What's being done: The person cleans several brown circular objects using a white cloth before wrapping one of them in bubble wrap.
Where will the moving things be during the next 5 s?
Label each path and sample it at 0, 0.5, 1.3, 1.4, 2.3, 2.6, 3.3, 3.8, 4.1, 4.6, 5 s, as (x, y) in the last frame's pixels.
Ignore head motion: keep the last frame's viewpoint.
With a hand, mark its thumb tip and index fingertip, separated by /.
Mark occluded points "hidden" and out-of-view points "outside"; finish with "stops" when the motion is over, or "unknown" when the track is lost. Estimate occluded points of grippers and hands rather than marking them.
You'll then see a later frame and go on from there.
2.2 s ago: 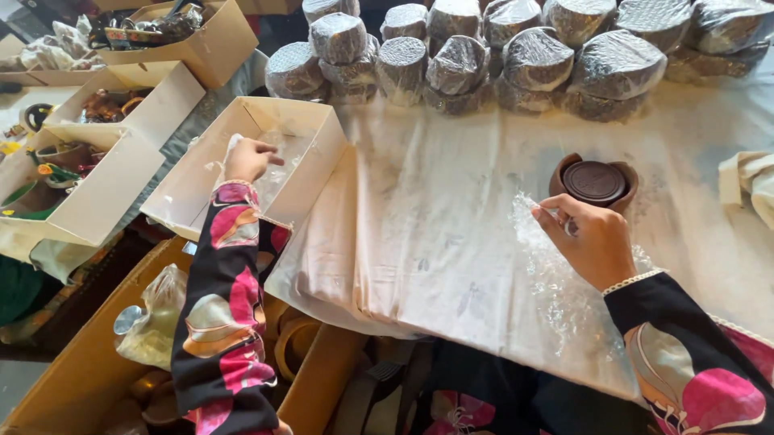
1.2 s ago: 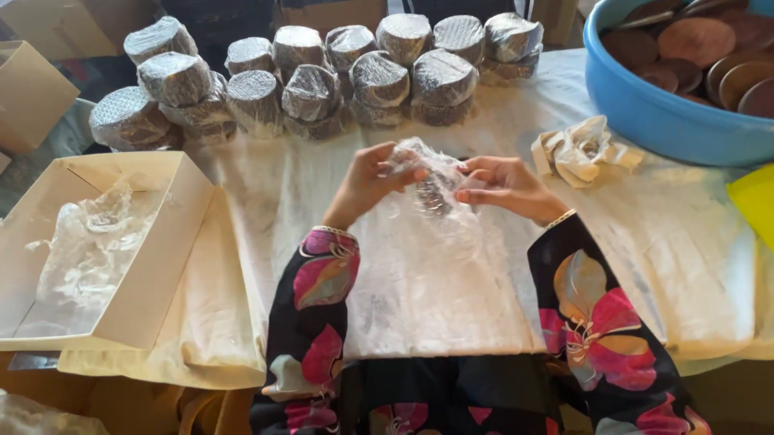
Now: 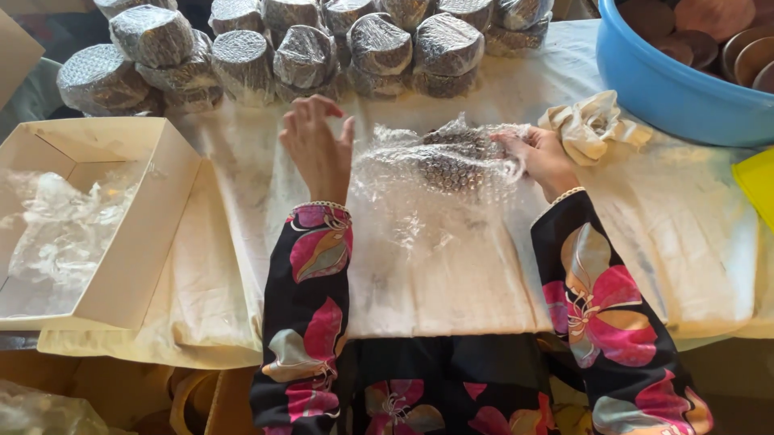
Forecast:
clear bubble wrap sheet: (435, 175) (417, 127) (427, 159) (423, 154) (428, 200) (439, 210) (433, 167) (410, 157) (402, 159) (414, 184) (427, 208)
brown wooden coaster set in holder: (456, 161) (456, 161) (456, 161) (456, 161) (456, 161) (456, 161) (456, 161) (456, 161) (460, 163) (511, 121) (467, 173)
left hand: (359, 121)/(337, 111) (422, 157)/(394, 131) (405, 139)/(398, 144) (402, 143)/(398, 142) (342, 128)/(349, 142) (389, 184)/(389, 175) (449, 173)/(429, 139) (415, 149)/(376, 118) (410, 152)/(377, 132) (444, 197)/(430, 156) (466, 201)/(467, 159)
right hand: (500, 135)/(493, 140) (538, 108)/(527, 102) (500, 133)/(464, 135) (489, 141)/(468, 140) (470, 157)/(464, 137) (472, 158)/(465, 137) (480, 143)/(478, 121) (494, 178)/(485, 139) (443, 199)/(472, 124) (482, 151)/(524, 93) (447, 211)/(443, 138)

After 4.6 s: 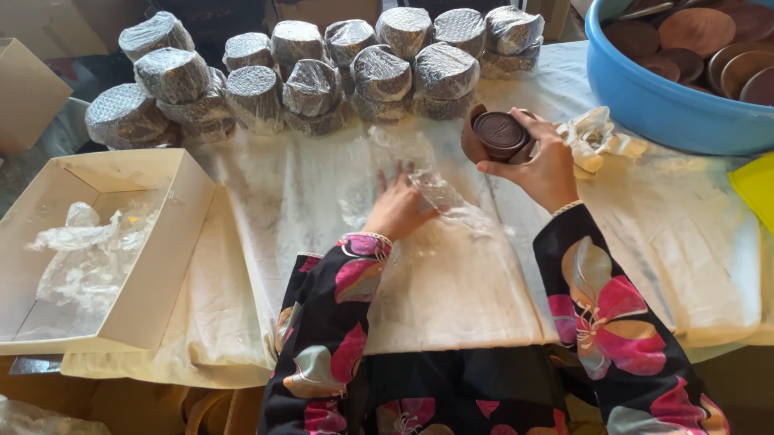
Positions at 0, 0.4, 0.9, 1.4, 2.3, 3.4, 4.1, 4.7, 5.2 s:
clear bubble wrap sheet: (417, 199) (430, 222) (444, 227) (435, 209) (447, 202) (449, 198) (457, 199) (457, 191) (459, 191)
brown wooden coaster set in holder: (497, 137) (447, 184) (469, 167) (422, 137) (406, 148) (450, 197) stops
left hand: (447, 211)/(431, 173) (467, 214)/(467, 174) (448, 189)/(464, 154) (422, 153)/(400, 131) (397, 148)/(392, 140) (444, 183)/(437, 190) (466, 207)/(436, 163) (456, 192)/(441, 165) (460, 188)/(449, 161)
right hand: (480, 166)/(518, 111) (448, 224)/(442, 155) (461, 200)/(466, 138) (463, 223)/(476, 150) (492, 161)/(485, 183) (493, 167)/(487, 187) (498, 160)/(495, 164) (511, 164)/(511, 148) (497, 182)/(506, 148)

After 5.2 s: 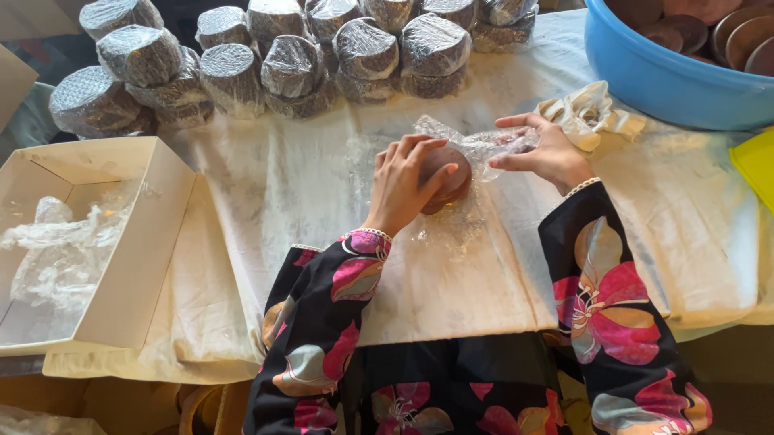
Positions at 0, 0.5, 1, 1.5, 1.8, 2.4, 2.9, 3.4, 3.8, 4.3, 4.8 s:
clear bubble wrap sheet: (452, 172) (466, 166) (459, 169) (450, 177) (446, 179) (448, 186) (450, 182) (442, 181) (427, 182) (425, 179) (428, 172)
left hand: (453, 169)/(441, 140) (492, 141)/(490, 131) (469, 121)/(467, 120) (440, 135)/(423, 136) (430, 170)/(413, 159) (427, 148)/(417, 159) (430, 159)/(419, 160) (433, 164)/(420, 151) (358, 175)/(341, 172) (389, 175)/(377, 176) (405, 157)/(399, 159)
right hand: (491, 161)/(499, 125) (497, 162)/(503, 127) (493, 163)/(497, 136) (486, 147)/(484, 140) (465, 148)/(469, 141) (454, 168)/(453, 162) (474, 152)/(451, 146) (446, 185)/(439, 147) (436, 206)/(431, 152) (432, 211)/(427, 153) (425, 211)/(422, 152)

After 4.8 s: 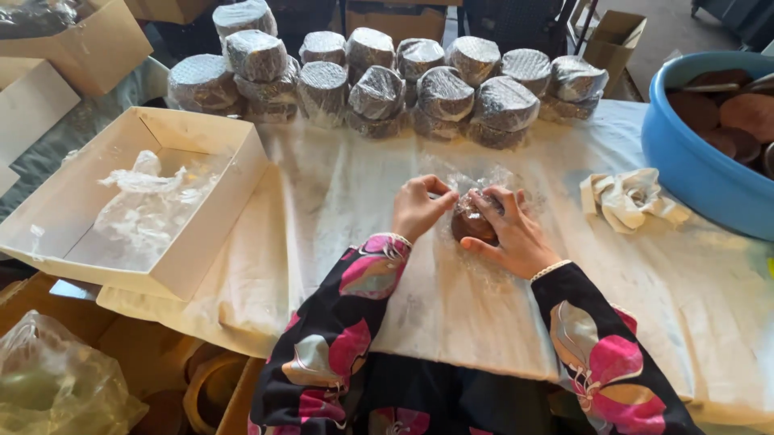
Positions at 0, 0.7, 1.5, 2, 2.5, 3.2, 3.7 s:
clear bubble wrap sheet: (474, 211) (473, 206) (482, 192) (482, 195) (481, 196) (476, 197) (482, 204)
left hand: (455, 193)/(448, 194) (482, 213)/(472, 208) (483, 199)/(481, 197) (484, 201)/(482, 197) (483, 205)/(484, 201) (487, 201)/(489, 191) (458, 193)/(456, 190)
right hand: (464, 245)/(473, 192) (485, 228)/(488, 189) (498, 215)/(490, 204) (499, 218)/(490, 203) (507, 214)/(498, 186) (498, 207)/(496, 209) (501, 205)/(493, 205)

